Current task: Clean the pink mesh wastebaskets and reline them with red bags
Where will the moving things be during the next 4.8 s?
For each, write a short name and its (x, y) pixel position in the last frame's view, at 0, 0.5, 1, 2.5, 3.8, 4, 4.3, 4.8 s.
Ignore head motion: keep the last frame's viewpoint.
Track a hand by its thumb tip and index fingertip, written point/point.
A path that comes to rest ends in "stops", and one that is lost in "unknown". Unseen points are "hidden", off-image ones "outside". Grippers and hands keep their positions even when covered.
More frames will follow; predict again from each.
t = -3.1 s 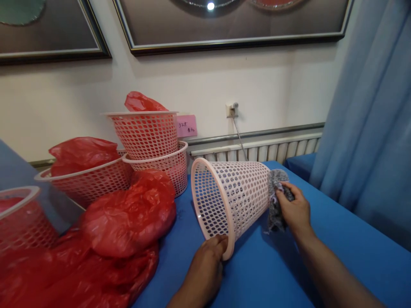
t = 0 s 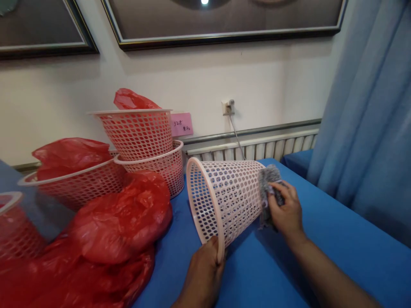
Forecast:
pink mesh wastebasket: (228, 201) (229, 199) (228, 204) (210, 207) (207, 203) (206, 204) (205, 201) (206, 198)
grey speckled cleaning cloth: (270, 193) (238, 233) (260, 199) (283, 194) (277, 233) (276, 240) (280, 191) (278, 216)
left hand: (226, 253)/(234, 245) (227, 257)/(239, 248) (231, 264)/(233, 235) (171, 215)/(152, 198) (220, 193)/(217, 186) stops
right hand: (271, 194)/(269, 186) (246, 261)/(230, 256) (265, 212)/(260, 201) (286, 194)/(277, 185) unknown

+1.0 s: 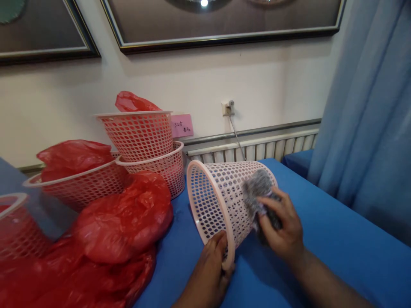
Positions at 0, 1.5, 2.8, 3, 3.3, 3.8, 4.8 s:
pink mesh wastebasket: (229, 204) (211, 207) (207, 203) (206, 204) (205, 201) (206, 198) (206, 196)
grey speckled cleaning cloth: (259, 198) (283, 194) (277, 232) (276, 239) (280, 191) (279, 216) (270, 202)
left hand: (231, 263)/(233, 235) (172, 215)/(153, 198) (220, 193)/(217, 186) (219, 193)/(216, 186) (218, 192)/(216, 185) (219, 192)/(215, 184) (218, 190)/(215, 181)
right hand: (264, 212)/(259, 200) (286, 194)/(277, 185) unknown

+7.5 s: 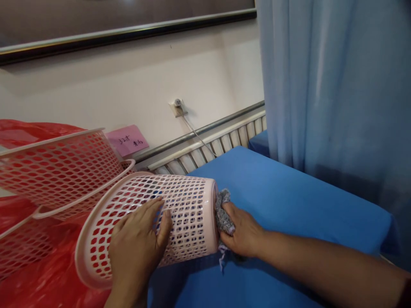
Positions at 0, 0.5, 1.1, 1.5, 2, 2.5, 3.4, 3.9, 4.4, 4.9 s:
grey speckled cleaning cloth: (225, 218) (226, 211) (226, 223) (226, 232) (226, 222) (229, 217) (232, 230) (231, 223) (230, 217) (232, 202)
right hand: (223, 231)/(218, 211) (223, 222)/(219, 202) unknown

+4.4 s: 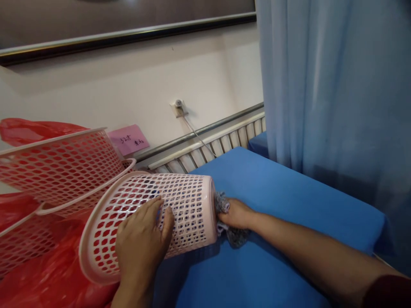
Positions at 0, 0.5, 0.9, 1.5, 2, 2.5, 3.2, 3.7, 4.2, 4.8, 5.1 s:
grey speckled cleaning cloth: (228, 216) (230, 201) (233, 235) (214, 262) (218, 195) (228, 220) (229, 229) (228, 228) (227, 217) (229, 240) (219, 209)
right hand: (219, 217)/(216, 213) (225, 207)/(220, 197) (228, 234)/(222, 224) (232, 278)/(206, 271) (223, 209)/(213, 188) (217, 216)/(217, 215) (221, 223)/(218, 219) (220, 220)/(216, 209) (221, 217)/(220, 215) (221, 231)/(219, 228) (216, 223)/(214, 198)

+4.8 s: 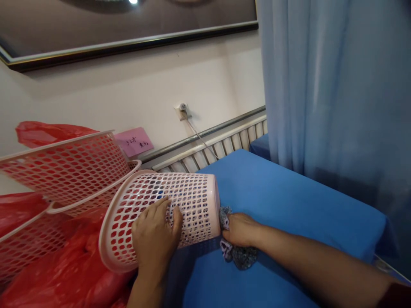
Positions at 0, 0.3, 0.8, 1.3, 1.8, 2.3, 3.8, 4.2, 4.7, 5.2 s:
pink mesh wastebasket: (161, 216) (160, 214) (162, 213) (163, 211) (164, 212) (167, 215) (211, 214) (203, 221) (202, 220) (202, 217)
grey speckled cleaning cloth: (233, 240) (223, 209) (214, 220) (218, 237) (232, 220) (240, 250) (148, 303) (214, 164) (236, 179) (242, 185)
left hand: (176, 207)/(171, 201) (176, 207)/(172, 201) (175, 207)/(172, 202) (175, 208)/(173, 203) (176, 209)/(174, 203) (124, 217)/(97, 211) (171, 246)/(173, 231) (168, 249)/(169, 228) (171, 249)/(171, 229) (174, 247)/(169, 228)
right hand: (225, 230)/(223, 228) (220, 222)/(218, 198) (220, 239)/(207, 215) (223, 243)/(211, 236) (219, 210)/(218, 208) (234, 248)/(231, 250) outside (210, 188)/(206, 165) (232, 169)/(236, 161) (239, 178)/(243, 164)

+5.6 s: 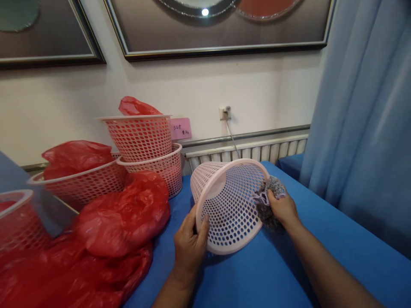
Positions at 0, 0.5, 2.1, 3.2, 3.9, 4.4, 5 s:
pink mesh wastebasket: (230, 203) (233, 200) (230, 199) (227, 200) (236, 189) (234, 193) (240, 185)
grey speckled cleaning cloth: (270, 200) (270, 206) (253, 232) hidden (242, 224) (235, 232) (243, 219)
left hand: (206, 217)/(202, 202) (211, 222)/(209, 205) (199, 211)/(199, 198) (207, 218)/(204, 202) (229, 227)/(230, 228) (207, 215)/(206, 217) (242, 244)/(241, 237)
right hand: (269, 189)/(271, 185) (270, 191)/(277, 182) (260, 239)/(255, 238) unknown

